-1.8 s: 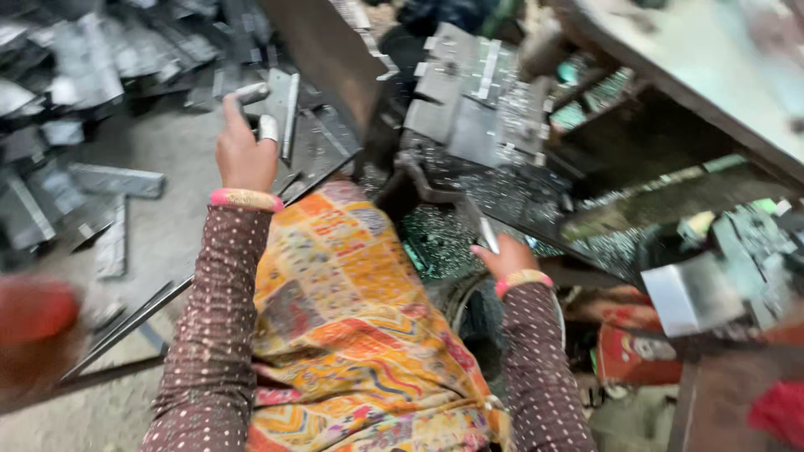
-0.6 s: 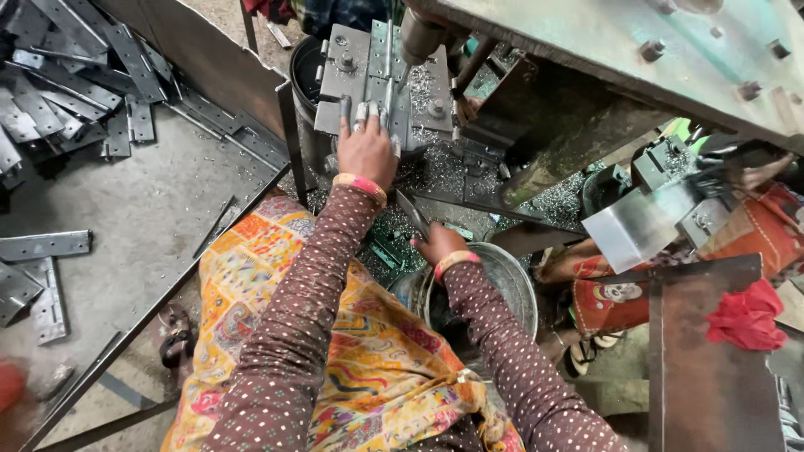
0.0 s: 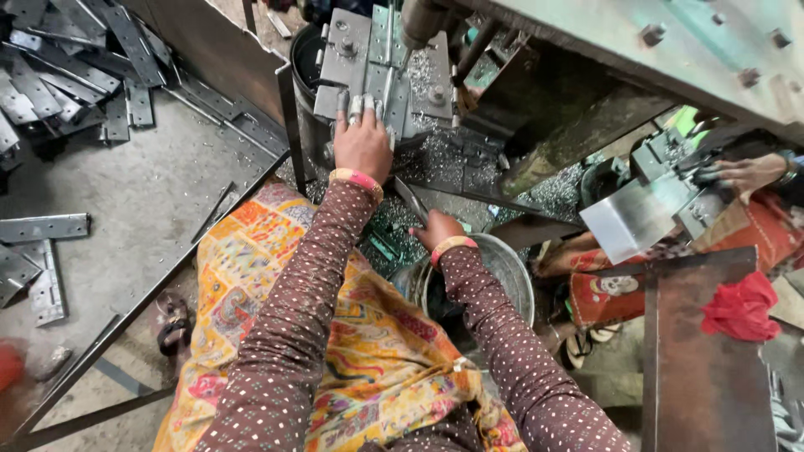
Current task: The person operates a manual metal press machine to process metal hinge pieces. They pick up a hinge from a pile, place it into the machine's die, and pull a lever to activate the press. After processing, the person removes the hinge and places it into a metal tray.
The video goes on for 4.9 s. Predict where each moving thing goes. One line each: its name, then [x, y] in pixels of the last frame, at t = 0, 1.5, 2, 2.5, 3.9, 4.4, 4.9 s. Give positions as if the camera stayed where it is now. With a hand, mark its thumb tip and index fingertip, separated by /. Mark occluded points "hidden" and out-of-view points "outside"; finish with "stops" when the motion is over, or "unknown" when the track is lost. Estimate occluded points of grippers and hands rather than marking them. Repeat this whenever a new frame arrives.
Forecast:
metal press lever: [412, 203] [413, 212] [415, 202] [403, 192] [407, 220] [409, 207] [414, 195]
steel hinge: [386, 98] [389, 65] [388, 59] [380, 89] [379, 102] [380, 84] [387, 61]
left hand: [379, 134]/[373, 122] [388, 112]/[380, 111] [382, 96]/[378, 97] [383, 137]/[373, 143] [381, 132]/[373, 126] [382, 115]/[373, 109] [385, 110]/[381, 111]
right hand: [410, 231]/[432, 227] [410, 235]/[429, 233] [413, 229]/[434, 224] [413, 200]/[437, 193] [398, 240]/[423, 224] [408, 235]/[426, 228] [414, 225]/[436, 217]

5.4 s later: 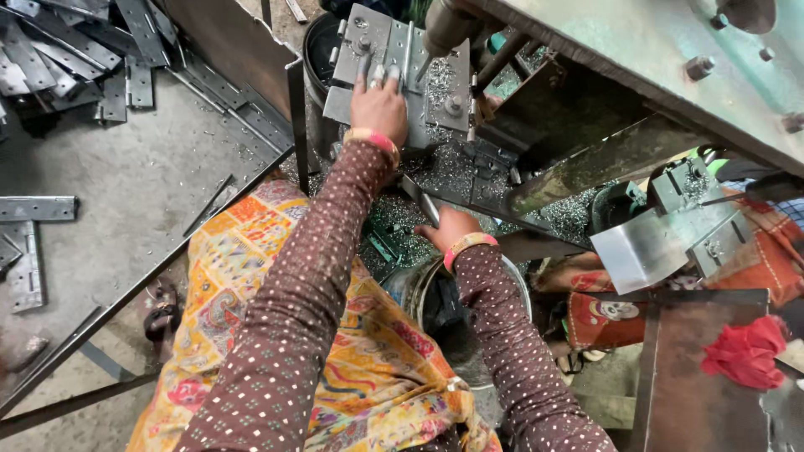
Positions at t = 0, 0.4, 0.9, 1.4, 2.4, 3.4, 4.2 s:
metal press lever: [423, 203] [419, 225] [421, 217] [420, 212] [425, 217] [451, 227] [451, 227]
steel hinge: [406, 58] [398, 40] [406, 54] stops
steel hinge: [24, 267] [24, 267] [3, 276] [83, 257] [374, 114] [456, 192] [416, 167]
left hand: [399, 107]/[391, 108] [383, 120]/[380, 120] [12, 299]/outside [81, 279]/[67, 266] [352, 143]/[353, 112] [426, 214]/[427, 188] [395, 178]/[390, 166]
right hand: [420, 235]/[443, 229] [413, 241]/[433, 234] [420, 237]/[444, 237] [418, 233]/[440, 232] [416, 240]/[441, 236] [466, 197]/[462, 189] [451, 199]/[449, 182]

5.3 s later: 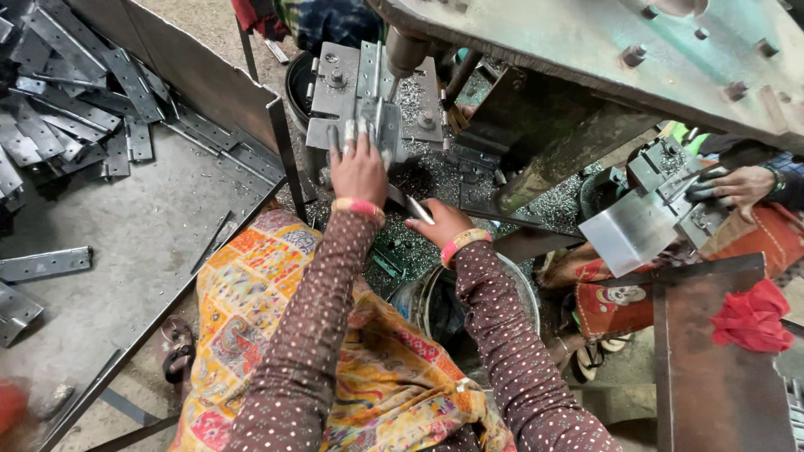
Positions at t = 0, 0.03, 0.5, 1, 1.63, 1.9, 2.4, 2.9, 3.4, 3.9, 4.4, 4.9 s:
metal press lever: [413, 207] [413, 206] [408, 231] [406, 239] [405, 234] [413, 216] [405, 207] [410, 214] [414, 214] [404, 226] [412, 217] [409, 211]
steel hinge: [376, 133] [376, 128] [374, 118] [378, 113] [376, 90] [380, 82] [376, 99] [371, 137] [350, 135] [372, 116] [377, 110] [377, 97]
left hand: [386, 151]/[370, 148] [382, 149]/[369, 145] [371, 151]/[366, 141] [375, 144]/[368, 133] [376, 139]/[374, 137] [374, 124]/[370, 127] [374, 140]/[370, 143] [391, 149]/[386, 144] [380, 162]/[346, 139] [370, 148]/[366, 141] [372, 135]/[368, 131] [376, 138]/[370, 135]
right hand: [406, 220]/[424, 206] [407, 222]/[425, 209] [409, 261]/[426, 256] [409, 257]/[426, 259] [406, 258]/[421, 253] [416, 246]/[433, 236] [411, 216]/[434, 207] [429, 197]/[457, 183] [427, 202]/[454, 188] [401, 244]/[424, 231] [409, 242]/[427, 225] [410, 241]/[430, 230]

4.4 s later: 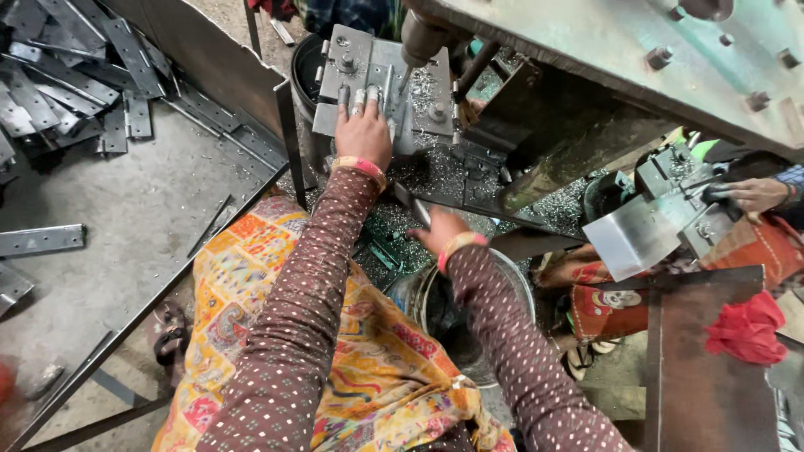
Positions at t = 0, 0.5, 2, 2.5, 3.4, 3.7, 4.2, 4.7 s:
steel hinge: [386, 97] [386, 83] [393, 63] stops
steel hinge: [40, 239] [40, 239] outside [24, 270] [122, 252] [160, 195] [394, 117] [389, 127]
left hand: [380, 123]/[376, 117] [384, 126]/[378, 122] [68, 217]/[62, 214] [110, 266]/[110, 251] [122, 264]/[113, 262] [165, 226]/[154, 203] [383, 149]/[375, 125] [393, 166]/[388, 154]
right hand: [411, 234]/[430, 218] [412, 233]/[434, 222] [416, 229]/[438, 218] [404, 215]/[425, 206] [417, 233]/[432, 221] [419, 241]/[442, 236] [415, 245]/[440, 236] [416, 236]/[442, 228]

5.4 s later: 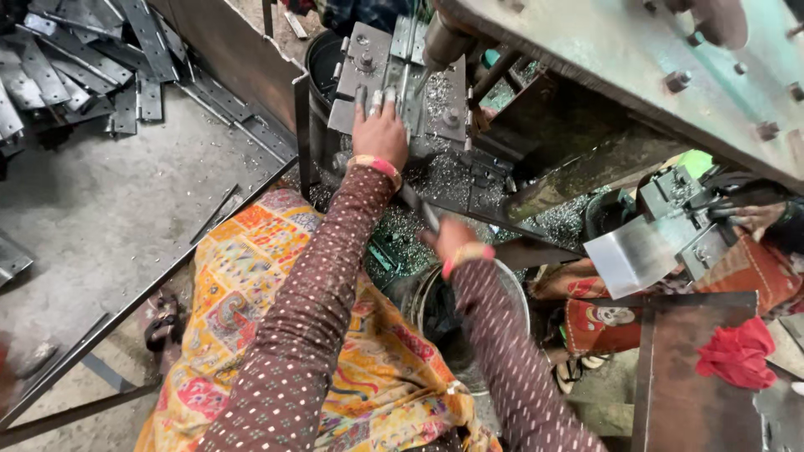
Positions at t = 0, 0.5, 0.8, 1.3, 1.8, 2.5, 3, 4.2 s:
metal press lever: [423, 212] [424, 211] [416, 228] [418, 233] [430, 222] [425, 223] [425, 219] [417, 230]
steel hinge: [402, 93] [407, 77] [408, 71] [411, 58] [412, 166] [380, 119] [398, 132] [398, 107]
left hand: [398, 132]/[394, 125] [404, 128]/[401, 123] [404, 131]/[398, 127] [397, 104]/[394, 107] [392, 183]/[395, 159] [393, 142]/[366, 111] [401, 165]/[393, 142] [393, 142]/[391, 134]
right hand: [421, 240]/[437, 231] [423, 238]/[446, 231] [411, 257]/[425, 255] [414, 259]/[430, 255] [437, 209]/[454, 207] [438, 212]/[450, 214] [436, 210]/[447, 213] [411, 251]/[427, 248]

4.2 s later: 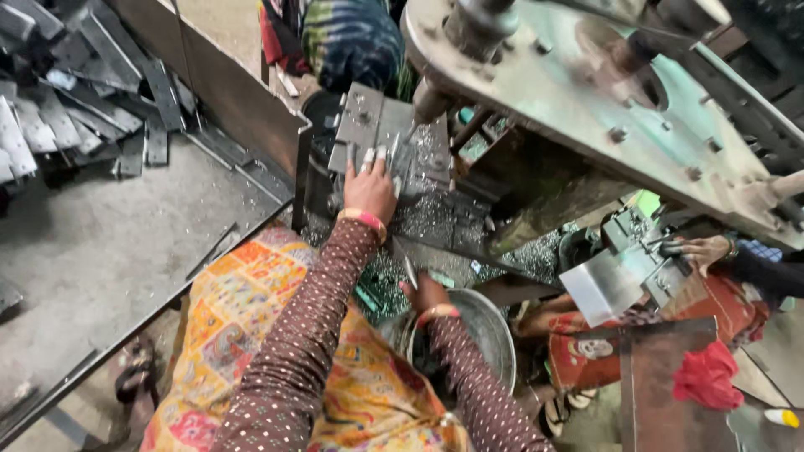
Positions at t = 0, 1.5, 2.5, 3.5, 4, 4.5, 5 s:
metal press lever: [407, 266] [412, 251] [411, 252] [415, 248] [416, 248] [426, 252] [427, 246]
steel hinge: [392, 154] [394, 132] [397, 123] stops
steel hinge: hidden hidden hidden hidden hidden outside [315, 176]
left hand: [386, 184]/[384, 177] [393, 171]/[386, 173] [394, 158]/[390, 160] [278, 222]/[257, 202] [110, 254]/[57, 249] [4, 293]/[21, 308] [292, 184]/[282, 159]
right hand: [402, 286]/[417, 283] [410, 277]/[431, 273] [407, 277]/[429, 276] [413, 268]/[434, 261] [419, 271]/[443, 264] [426, 274]/[446, 268] [425, 269]/[445, 260]

